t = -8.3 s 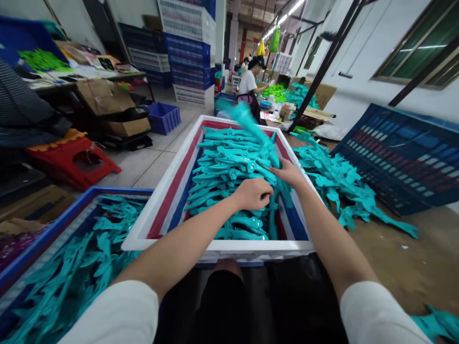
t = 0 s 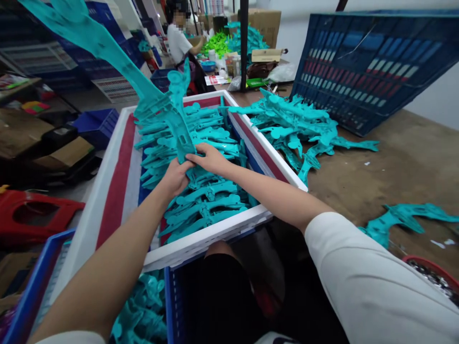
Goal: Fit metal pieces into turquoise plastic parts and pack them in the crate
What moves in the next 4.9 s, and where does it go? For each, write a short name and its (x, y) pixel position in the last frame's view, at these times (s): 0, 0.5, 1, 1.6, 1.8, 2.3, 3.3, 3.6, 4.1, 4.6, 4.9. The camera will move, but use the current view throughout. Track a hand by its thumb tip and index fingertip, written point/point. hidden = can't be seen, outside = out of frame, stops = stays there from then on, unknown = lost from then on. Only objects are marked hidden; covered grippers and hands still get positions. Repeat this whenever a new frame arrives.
turquoise plastic half-shell: (154, 107) (143, 110) (149, 141) hidden hidden hidden hidden hidden hidden hidden hidden
turquoise plastic half-shell: (179, 96) (187, 107) (277, 65) hidden hidden hidden hidden hidden hidden hidden hidden
turquoise plastic half-shell: hidden hidden hidden hidden hidden (199, 145) (214, 108) (112, 90) (38, 243) hidden hidden
turquoise plastic half-shell: hidden hidden hidden hidden hidden (199, 141) (218, 107) (201, 82) (275, 107) hidden hidden
turquoise plastic half-shell: hidden hidden hidden hidden hidden hidden hidden hidden hidden (193, 169) (170, 155)
turquoise plastic half-shell: hidden hidden hidden hidden hidden hidden hidden hidden hidden (193, 165) (172, 150)
left hand: (203, 162)/(200, 148) (182, 143)/(205, 145) (181, 143)/(183, 149) unknown
right hand: (180, 157)/(188, 159) (182, 150)/(184, 153) (251, 83)/(242, 99) (286, 98)/(293, 92) (249, 109)/(247, 107) (211, 147)/(215, 142) (196, 169)/(196, 143) (200, 139)/(210, 127) (237, 120)/(247, 103) (219, 168)/(209, 156) (213, 165)/(206, 157)

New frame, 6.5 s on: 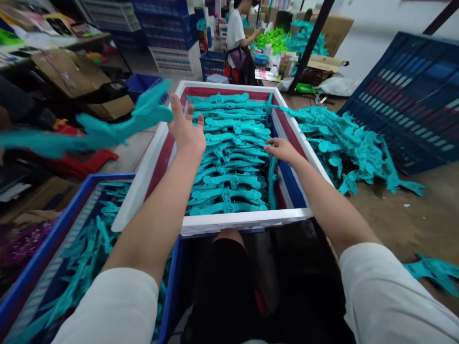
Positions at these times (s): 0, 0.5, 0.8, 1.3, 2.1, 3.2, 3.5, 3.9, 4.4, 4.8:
turquoise plastic half-shell: hidden (236, 130) (237, 133) (282, 109) (221, 92) hidden hidden hidden hidden hidden
turquoise plastic half-shell: hidden (238, 126) (239, 129) (286, 107) (251, 83) hidden hidden hidden hidden hidden
turquoise plastic half-shell: hidden hidden hidden hidden hidden (235, 156) (226, 164) (254, 106) (220, 104) (203, 114)
turquoise plastic half-shell: hidden hidden hidden hidden hidden (238, 153) (229, 161) (258, 104) (224, 100) (288, 78)
left hand: (169, 96)/(190, 102) (251, 190)/(244, 189) (249, 187)/(244, 185) (257, 163)/(250, 140) (262, 155)/(247, 147) (233, 171)/(229, 167) (224, 161)/(219, 159) (249, 154)/(246, 149) (247, 135)/(243, 131) (239, 136)/(234, 130)
right hand: (261, 144)/(264, 144) (250, 138)/(252, 123) (242, 137)/(248, 132) (244, 137)/(239, 134) (243, 137)/(256, 121) (241, 162)/(238, 148) (238, 162)/(231, 152) (254, 126)/(254, 105) (234, 141)/(235, 130) (304, 107)/(275, 108)

